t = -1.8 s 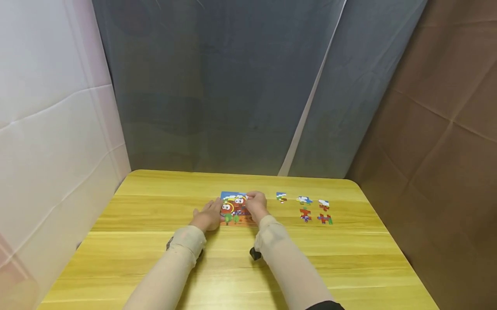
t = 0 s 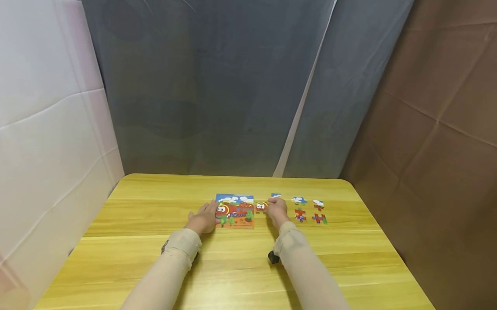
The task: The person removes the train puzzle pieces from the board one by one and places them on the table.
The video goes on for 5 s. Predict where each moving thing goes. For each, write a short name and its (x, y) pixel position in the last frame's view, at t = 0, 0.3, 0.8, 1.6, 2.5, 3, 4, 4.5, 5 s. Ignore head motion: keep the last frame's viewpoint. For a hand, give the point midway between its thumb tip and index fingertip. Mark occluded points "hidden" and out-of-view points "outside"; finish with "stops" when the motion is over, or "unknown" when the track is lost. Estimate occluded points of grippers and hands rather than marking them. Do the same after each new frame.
puzzle piece with train face: (262, 207) (267, 209) (273, 210) (277, 211) stops
right hand: (258, 205) (263, 205) (269, 208) (274, 209) (257, 204) (245, 208) (242, 214) stops

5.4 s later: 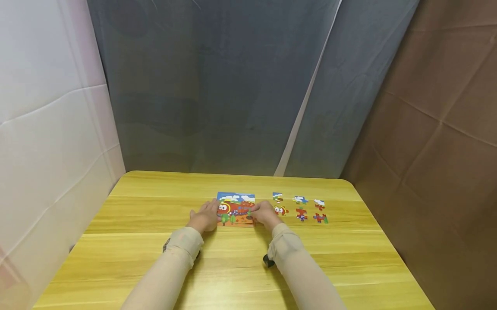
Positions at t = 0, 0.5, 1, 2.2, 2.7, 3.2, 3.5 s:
orange corner puzzle piece with cactus and rock: (249, 220) (249, 218) (248, 218) (253, 218) (262, 217) (269, 217) (274, 218)
right hand: (240, 213) (239, 211) (238, 211) (245, 209) (252, 209) (261, 209) (265, 209)

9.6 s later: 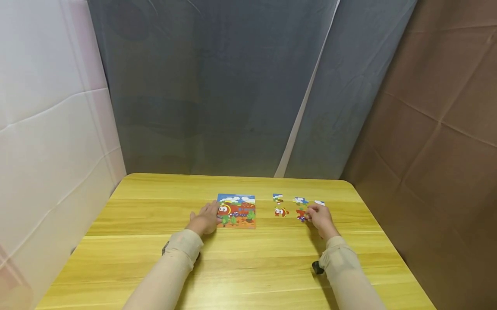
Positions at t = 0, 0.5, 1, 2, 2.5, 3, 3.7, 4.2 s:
right hand: (297, 207) (293, 206) (287, 204) (274, 205) (267, 205) (260, 204) (248, 206) (238, 210)

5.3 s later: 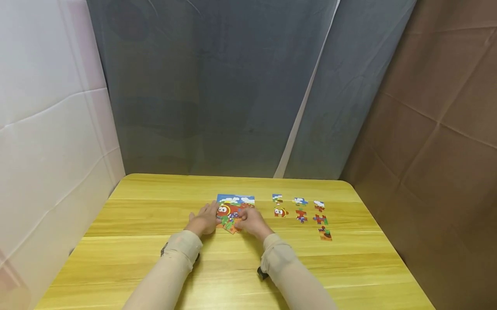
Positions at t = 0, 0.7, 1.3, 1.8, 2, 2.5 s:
orange edge puzzle piece with cactus and wheel: (231, 225) (234, 224) (241, 220) (247, 216) (251, 217) (263, 218)
right hand: (226, 219) (227, 221) (234, 213) (241, 212) (243, 211) (254, 212)

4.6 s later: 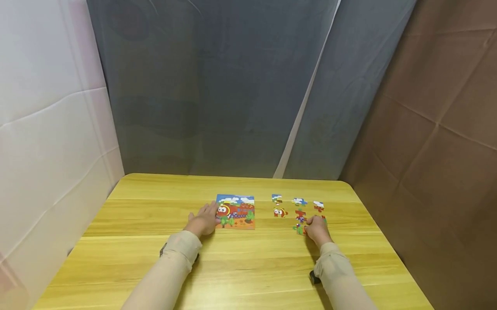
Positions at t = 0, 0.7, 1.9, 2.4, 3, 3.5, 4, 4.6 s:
right hand: (295, 225) (292, 218) (265, 208) (257, 206) (243, 208) (230, 212) (220, 213) (216, 215)

